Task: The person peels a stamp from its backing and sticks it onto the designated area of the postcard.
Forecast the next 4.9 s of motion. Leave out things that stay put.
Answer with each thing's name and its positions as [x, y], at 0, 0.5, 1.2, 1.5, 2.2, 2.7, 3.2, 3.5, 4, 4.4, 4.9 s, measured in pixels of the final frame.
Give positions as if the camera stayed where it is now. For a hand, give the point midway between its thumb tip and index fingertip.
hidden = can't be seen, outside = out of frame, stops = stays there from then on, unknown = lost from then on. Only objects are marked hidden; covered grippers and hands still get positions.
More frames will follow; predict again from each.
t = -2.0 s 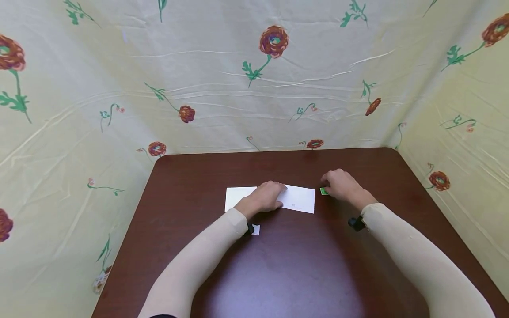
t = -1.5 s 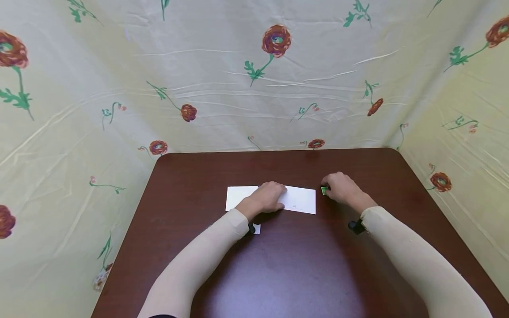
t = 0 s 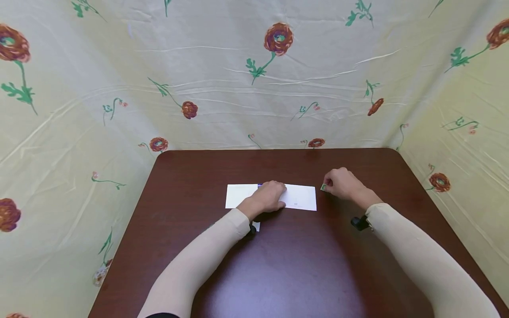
green stamp: [324, 187] [318, 187] [306, 193] [302, 196] [293, 202] [290, 206] stops
left hand: [276, 199] [278, 195] [273, 187] [275, 187] [282, 198] [281, 208] [278, 205] stops
right hand: [316, 189] [311, 189] [300, 194] [295, 197] [287, 204] [285, 208] [286, 206] [285, 208] stops

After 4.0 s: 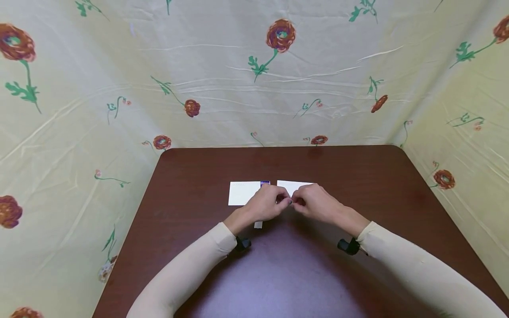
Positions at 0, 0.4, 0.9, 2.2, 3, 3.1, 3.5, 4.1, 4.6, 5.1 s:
white stamp backing paper: hidden hidden hidden [298, 204] [295, 229] [297, 233] stops
left hand: [282, 201] [283, 201] [282, 201] [276, 200] [273, 196] [274, 196] [275, 197] [281, 205] stops
right hand: [286, 205] [286, 204] [284, 205] [293, 205] [291, 222] [291, 221] [293, 217] [290, 210] stops

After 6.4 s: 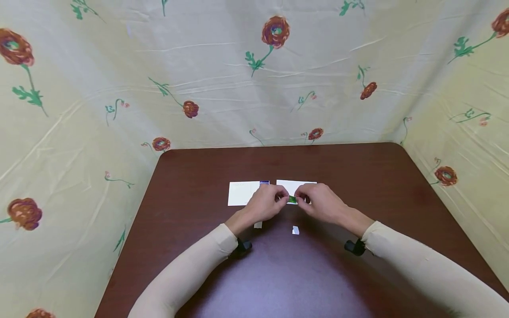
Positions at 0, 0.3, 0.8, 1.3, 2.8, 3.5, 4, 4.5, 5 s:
green stamp: [292, 200] [296, 193] [303, 178] [310, 175] [315, 185] stops
left hand: [280, 199] [284, 194] [290, 179] [299, 176] [301, 186] stops
right hand: [290, 199] [293, 193] [301, 178] [306, 175] [310, 185] stops

